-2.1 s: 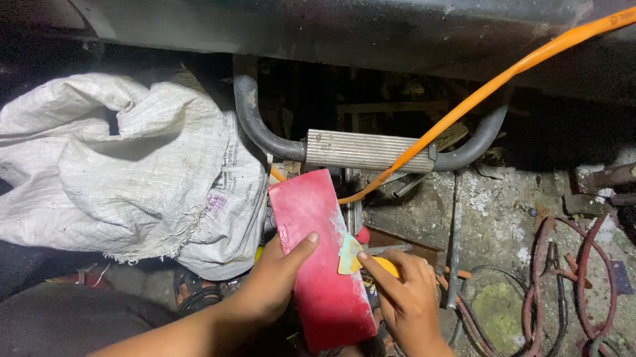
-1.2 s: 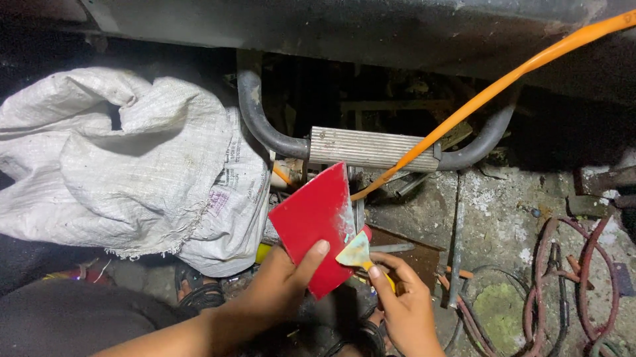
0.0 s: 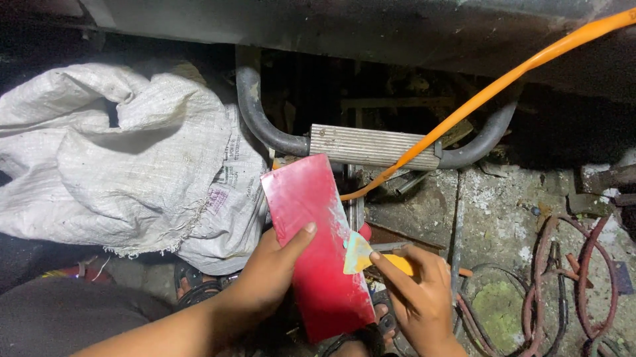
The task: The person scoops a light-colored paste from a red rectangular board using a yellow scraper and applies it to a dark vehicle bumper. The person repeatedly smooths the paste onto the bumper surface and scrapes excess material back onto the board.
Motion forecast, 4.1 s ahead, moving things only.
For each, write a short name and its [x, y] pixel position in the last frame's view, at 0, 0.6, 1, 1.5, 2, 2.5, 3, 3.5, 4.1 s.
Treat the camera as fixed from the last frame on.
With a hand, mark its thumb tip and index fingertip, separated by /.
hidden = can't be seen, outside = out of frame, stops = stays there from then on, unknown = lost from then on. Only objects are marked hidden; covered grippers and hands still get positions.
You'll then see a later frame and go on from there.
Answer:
red rectangular board: [318, 248] [319, 244] [321, 249] [317, 243] [316, 234] [326, 248] [321, 254] [326, 258] [314, 225]
left hand: [312, 226]/[327, 223] [321, 238]/[335, 231] [318, 232]/[331, 231] [310, 223]/[325, 224] [325, 248]/[338, 242] [332, 254]/[342, 256] [318, 235]/[330, 239] [317, 228]/[331, 220] [316, 228]/[327, 221]
right hand: [389, 274]/[377, 256] [375, 271]/[369, 255] [378, 271]/[368, 255] [388, 274]/[376, 259] [379, 270]/[371, 254] [378, 269]/[372, 255] [400, 280]/[389, 259] [401, 278]/[388, 257] [385, 274]/[377, 260]

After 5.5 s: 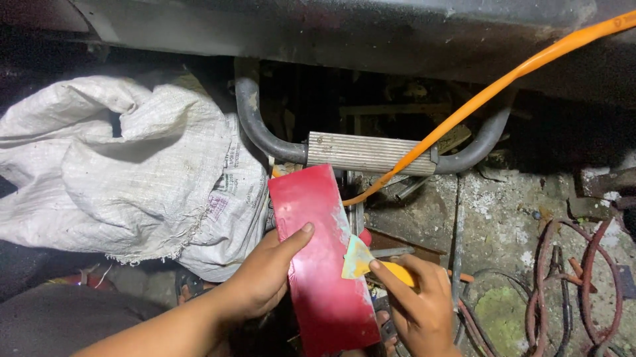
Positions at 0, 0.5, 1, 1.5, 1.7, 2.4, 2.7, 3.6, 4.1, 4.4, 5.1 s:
red rectangular board: [323, 260] [311, 227] [353, 270] [349, 266] [327, 242] [325, 267] stops
yellow scraper: [371, 264] [375, 264] [372, 278] [371, 269] [370, 265] [363, 270] [367, 270] [357, 279] [369, 275] [368, 275] [382, 269]
left hand: [310, 227]/[325, 221] [314, 239]/[326, 253] [340, 295]/[360, 251] [333, 287]/[355, 244] [332, 262]/[336, 270] [323, 245]/[344, 249] [322, 245]/[345, 248] [321, 242]/[342, 250] [317, 235]/[336, 250] [318, 235]/[342, 242] [320, 233]/[348, 241]
right hand: [390, 291]/[377, 266] [384, 278]/[381, 257] [373, 279]/[369, 263] [375, 279]/[371, 262] [380, 278]/[377, 262] [381, 286]/[368, 269] [385, 288]/[372, 269] [376, 293]/[360, 278] [390, 286]/[374, 272] [388, 292]/[371, 273] [396, 279]/[388, 263]

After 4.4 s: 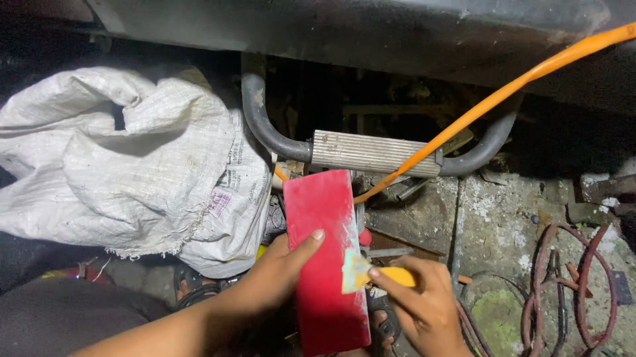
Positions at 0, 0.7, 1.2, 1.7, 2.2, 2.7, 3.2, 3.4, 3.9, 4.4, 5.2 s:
yellow scraper: [371, 274] [385, 268] [373, 266] [379, 270] [359, 278] [372, 269] [364, 280] [366, 279] [383, 266] [354, 275] [357, 279]
left hand: [322, 233]/[345, 240] [324, 231]/[352, 239] [329, 235]/[359, 236] [333, 238]/[352, 236] [344, 270]/[364, 238] [335, 246]/[348, 243] [341, 253]/[361, 237] [343, 257]/[365, 237] [344, 266]/[357, 240] [331, 239]/[352, 252] [331, 236]/[359, 240]
right hand: [390, 291]/[374, 271] [398, 278]/[391, 262] [393, 282]/[378, 266] [397, 281]/[389, 261] [377, 289]/[366, 270] [388, 281]/[381, 264] [377, 285]/[373, 279] [379, 286]/[385, 285] [400, 281]/[396, 272] [373, 291]/[356, 270] [376, 290]/[357, 272]

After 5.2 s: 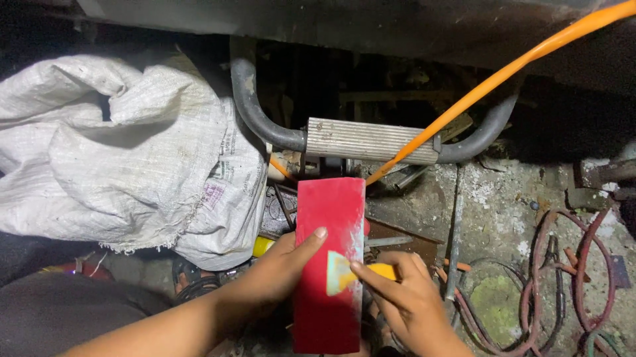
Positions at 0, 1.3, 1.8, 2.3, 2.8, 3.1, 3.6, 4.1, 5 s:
yellow scraper: [355, 273] [361, 261] [366, 279] [362, 271] [366, 289] [381, 252] [367, 251] [365, 292] hidden
left hand: [327, 230]/[356, 234] [328, 239]/[350, 246] [325, 236]/[347, 249] [327, 237]/[343, 254] [324, 234]/[345, 252] [327, 239]/[348, 255] [331, 246]/[350, 258] [326, 245]/[334, 262] [314, 229]/[324, 246]
right hand: [374, 284]/[354, 266] [376, 277]/[365, 254] [387, 292]/[368, 271] [380, 284]/[365, 262] [388, 302]/[373, 276] [386, 270]/[384, 258] [355, 271]/[357, 253] [401, 256]/[391, 271] [369, 277]/[366, 257]

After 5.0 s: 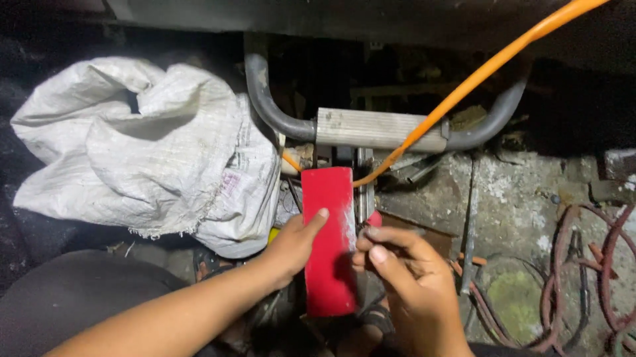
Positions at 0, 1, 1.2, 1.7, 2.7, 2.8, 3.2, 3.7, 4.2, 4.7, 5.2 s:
red rectangular board: [330, 241] [338, 219] [312, 174] [336, 206] [305, 138] [354, 179] [343, 197] [298, 172] [340, 227] [319, 157] [323, 72]
yellow scraper: hidden [384, 233] [401, 225] [376, 232] [369, 233] [365, 232] [419, 205] [368, 224] [383, 226] [393, 223] [508, 105]
left hand: [324, 211]/[334, 228] [330, 195]/[346, 202] [307, 172]/[320, 187] [339, 221]/[350, 222] [306, 177]/[308, 179] [329, 211]/[342, 198] [329, 224]/[319, 242] [300, 179]/[311, 182] [339, 250]/[330, 259] [322, 176]/[334, 177] [316, 83]/[339, 93]
right hand: [376, 253]/[373, 235] [400, 245]/[385, 246] [420, 245]/[410, 242] [385, 246]/[381, 226] [383, 249]/[379, 234] [378, 246]/[374, 231] [425, 231]/[428, 215] [389, 252]/[378, 231] [398, 239]/[392, 226] [408, 231]/[401, 231] [512, 119]/[508, 111]

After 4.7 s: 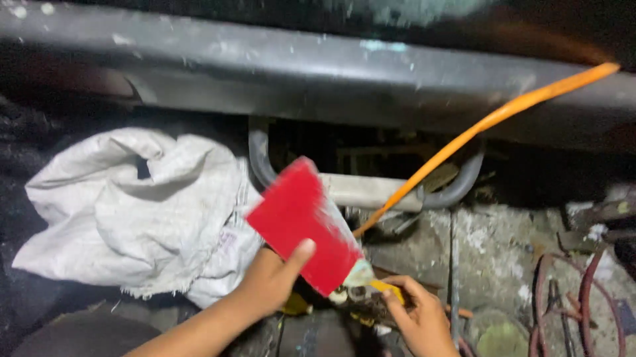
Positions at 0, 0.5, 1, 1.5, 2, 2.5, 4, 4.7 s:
red rectangular board: [304, 226] [306, 161] [315, 160] [324, 118] [326, 71] [335, 51] [308, 110] [298, 134]
yellow scraper: [373, 283] [453, 181] [459, 41] [456, 37] [450, 34] [443, 28] [418, 16] [465, 38]
left hand: [307, 244]/[318, 243] [301, 170]/[320, 175] [314, 168]/[328, 168] [326, 124]/[344, 143] [338, 90]/[334, 86] [352, 51]/[342, 51] [316, 114]/[326, 109] [300, 143]/[320, 148]
right hand: [386, 290]/[380, 290] [457, 193]/[454, 185] [463, 46]/[469, 61] [458, 41]/[462, 56] [454, 36]/[454, 50] [447, 30]/[447, 45] [423, 19]/[405, 40] [474, 49]/[449, 67]

